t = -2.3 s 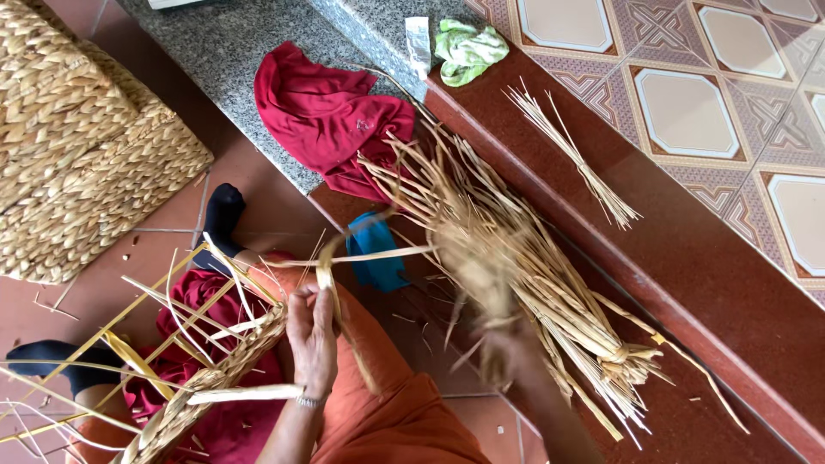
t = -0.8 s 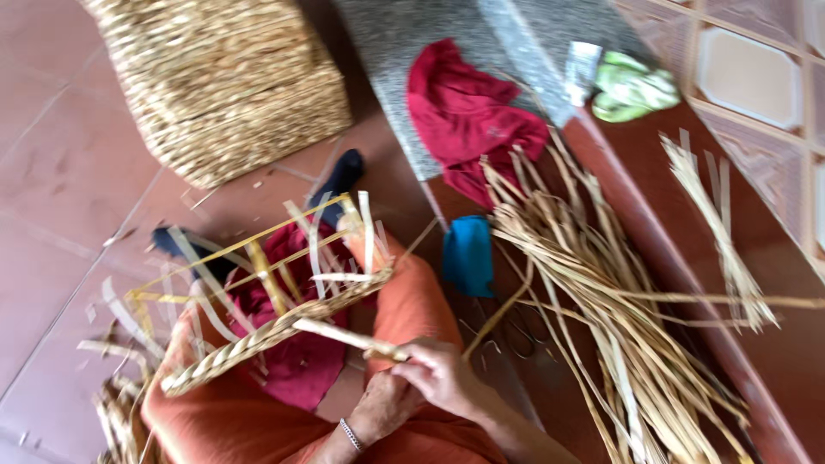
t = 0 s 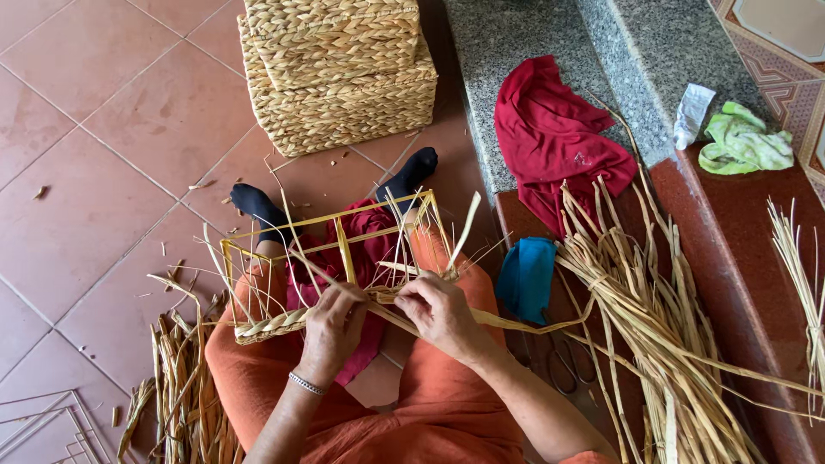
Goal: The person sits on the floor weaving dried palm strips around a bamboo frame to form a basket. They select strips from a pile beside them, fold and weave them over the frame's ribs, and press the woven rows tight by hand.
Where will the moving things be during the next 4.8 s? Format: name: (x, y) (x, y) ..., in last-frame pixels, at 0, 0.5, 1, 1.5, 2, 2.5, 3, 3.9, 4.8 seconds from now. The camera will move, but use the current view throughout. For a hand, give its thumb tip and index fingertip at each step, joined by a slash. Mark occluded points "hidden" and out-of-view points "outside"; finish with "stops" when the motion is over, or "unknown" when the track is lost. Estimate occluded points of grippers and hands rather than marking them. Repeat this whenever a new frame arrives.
partly woven basket frame: (338, 268) (335, 266) (338, 262) (345, 256) (346, 255) (352, 256) (347, 259) (323, 263) (305, 260)
long dried palm strip: (509, 324) (501, 306) (509, 310) (510, 308) (512, 313) (515, 315) (513, 317) (512, 300) (496, 227)
left hand: (363, 301)/(361, 296) (367, 315)/(366, 311) (371, 283)/(356, 246) (373, 302)/(389, 275) (379, 277)/(371, 260) (407, 287)/(397, 279) (388, 278)/(380, 275) (367, 272)/(370, 264) (376, 279)/(362, 247)
right hand: (398, 299)/(405, 297) (374, 296)/(388, 291) (410, 300)/(405, 291) (407, 307)/(410, 295) (403, 293)/(401, 269) (417, 280)/(415, 266) (417, 291)/(417, 290) (433, 312)/(432, 292) (470, 226)/(481, 212)

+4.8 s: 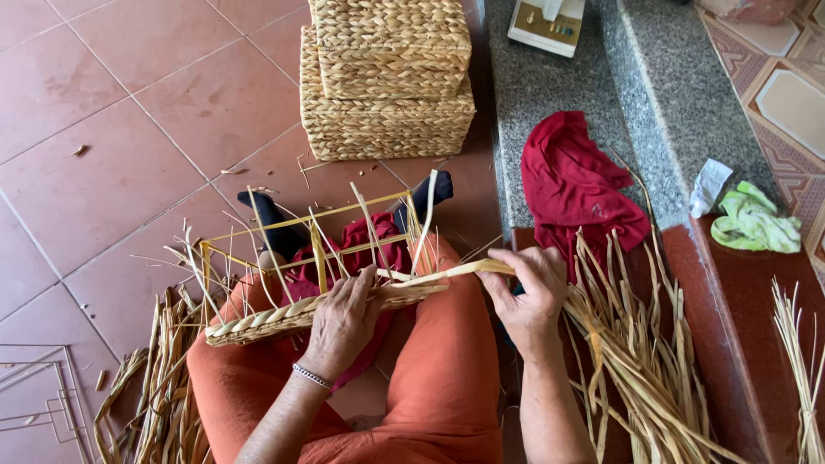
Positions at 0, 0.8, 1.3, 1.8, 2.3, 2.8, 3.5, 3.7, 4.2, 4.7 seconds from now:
long dried palm strip: (503, 268) (507, 302) (462, 320) (452, 316) (457, 307) (411, 298) (395, 313) (392, 312) (414, 310) (502, 352)
left hand: (377, 298)/(370, 264) (371, 306)/(372, 261) (374, 286)/(372, 276) (367, 282)/(363, 276) (376, 279)/(363, 277) (383, 299)/(381, 295) (374, 317)/(369, 313) (375, 292)/(369, 290) (383, 300)/(389, 286) (373, 291)/(372, 268)
right hand: (479, 263)/(492, 252) (439, 292)/(436, 286) (393, 281)/(399, 258) (395, 273)/(391, 263) (395, 305)/(394, 299) (408, 283)/(425, 271) (392, 285)/(408, 285) (400, 293)/(412, 292) (427, 323)/(432, 309) (392, 289)/(393, 252)

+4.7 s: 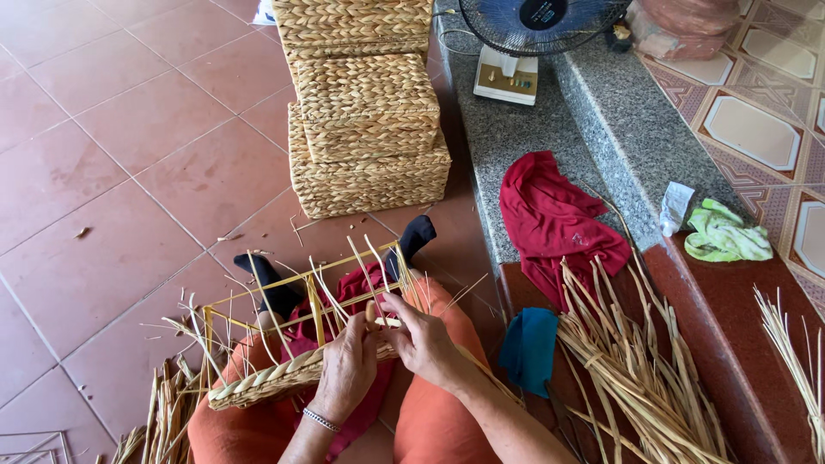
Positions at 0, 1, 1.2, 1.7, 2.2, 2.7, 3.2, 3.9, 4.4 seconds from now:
tied bundle of dried palm strips: (625, 400) (625, 400) (625, 400) outside outside (630, 447) (619, 450) (651, 429) (640, 400)
long dried palm strip: (483, 371) (488, 374) (504, 383) (496, 387) (509, 396) stops
long dried palm strip: hidden hidden hidden hidden hidden hidden hidden (395, 320) (427, 411)
left hand: (370, 335)/(367, 313) (379, 338)/(374, 336) (376, 333)/(371, 327) (343, 360)/(314, 336) (375, 369)/(372, 358) (469, 348)/(463, 326) (474, 347)/(475, 329) (240, 307)/(236, 308) (325, 372)/(326, 365)
right hand: (387, 331)/(385, 295) (413, 330)/(419, 335) (410, 346)/(421, 349) (574, 367)/(588, 352) (603, 351)/(598, 349) (540, 359)/(526, 351) (530, 356)/(516, 354) (570, 356)/(577, 348) (499, 349)/(500, 337)

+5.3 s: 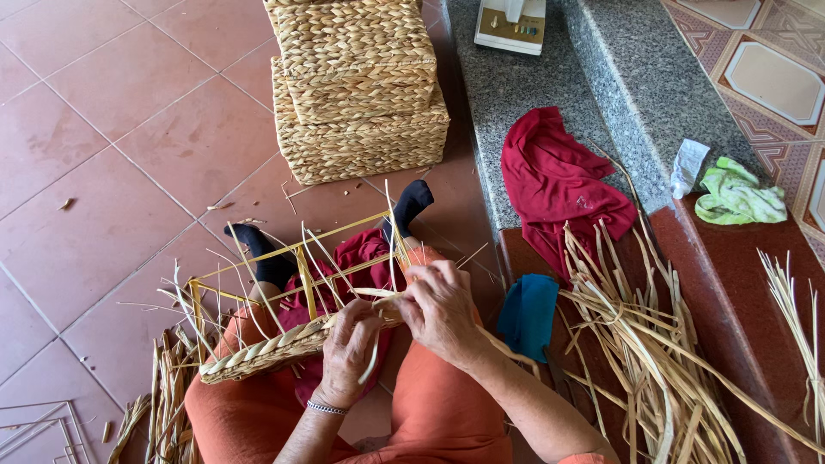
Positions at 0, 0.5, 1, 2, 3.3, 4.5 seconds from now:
long dried palm strip: (503, 348) (389, 314) (435, 324) (410, 309) (467, 336) (486, 319)
long dried palm strip: (374, 354) (374, 294) (542, 306) (558, 349) (496, 350) (491, 287)
left hand: (377, 325)/(377, 319) (377, 309)/(372, 304) (383, 294)/(375, 267) (398, 318)/(401, 295) (392, 306)/(392, 294) (410, 322)/(415, 300)
right hand: (401, 302)/(410, 298) (389, 301)/(399, 294) (442, 304)/(450, 294) (418, 281)/(424, 279) (424, 289)/(432, 285) (540, 328)/(542, 324)

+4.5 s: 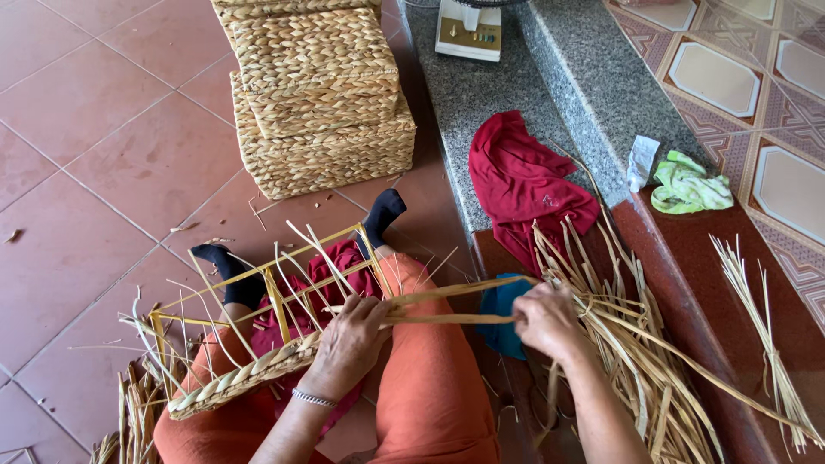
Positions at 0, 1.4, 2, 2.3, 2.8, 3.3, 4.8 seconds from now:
partly woven basket frame: (277, 316) (283, 309) (285, 314) (285, 313) (299, 301) (298, 305) (274, 321)
long dried palm strip: (458, 318) (369, 239) (416, 309) (428, 312) (442, 301) (445, 307) (503, 308)
long dried palm strip: (464, 287) (378, 214) (401, 266) (380, 245) (399, 236) (414, 243) (544, 357)
left hand: (386, 328)/(389, 305) (412, 294)/(395, 295) (386, 315)/(389, 284) (271, 389)/(269, 375) (189, 382)/(200, 368) (186, 388)/(194, 374) (376, 301)/(379, 310)
right hand: (514, 324)/(516, 319) (392, 265)/(378, 259) (432, 280)/(425, 277) (423, 262)/(418, 270) (445, 254)/(440, 263) (474, 263)/(462, 275) (416, 284)/(422, 282)

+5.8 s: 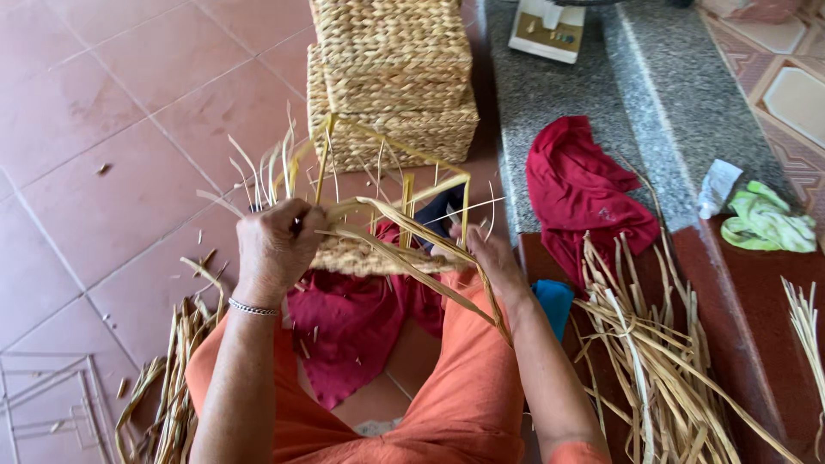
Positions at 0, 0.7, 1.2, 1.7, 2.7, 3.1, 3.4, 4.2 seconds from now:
partly woven basket frame: (380, 206) (317, 285) (326, 291) (333, 288) (330, 297) (324, 299) (326, 300) (323, 309)
long dried palm strip: (432, 281) (359, 345) (368, 350) (342, 355) (297, 450) (287, 448) (290, 452) (280, 452)
long dried palm strip: (432, 238) (385, 345) (389, 340) (338, 349) (336, 442) outside stops
left hand: (316, 209)/(311, 218) (261, 331)/(274, 332) (276, 343)/(284, 338) (282, 350)/(275, 348) (305, 371)/(296, 365) (303, 383)/(291, 372) (302, 385)/(292, 373) (241, 396)/(245, 382)
right hand: (471, 229)/(456, 226) (360, 240)/(360, 239) (372, 253)/(375, 232) (359, 365)/(355, 340) (360, 326)/(362, 319) (362, 301)/(367, 300) (364, 312)/(357, 299) (395, 278)/(406, 250)

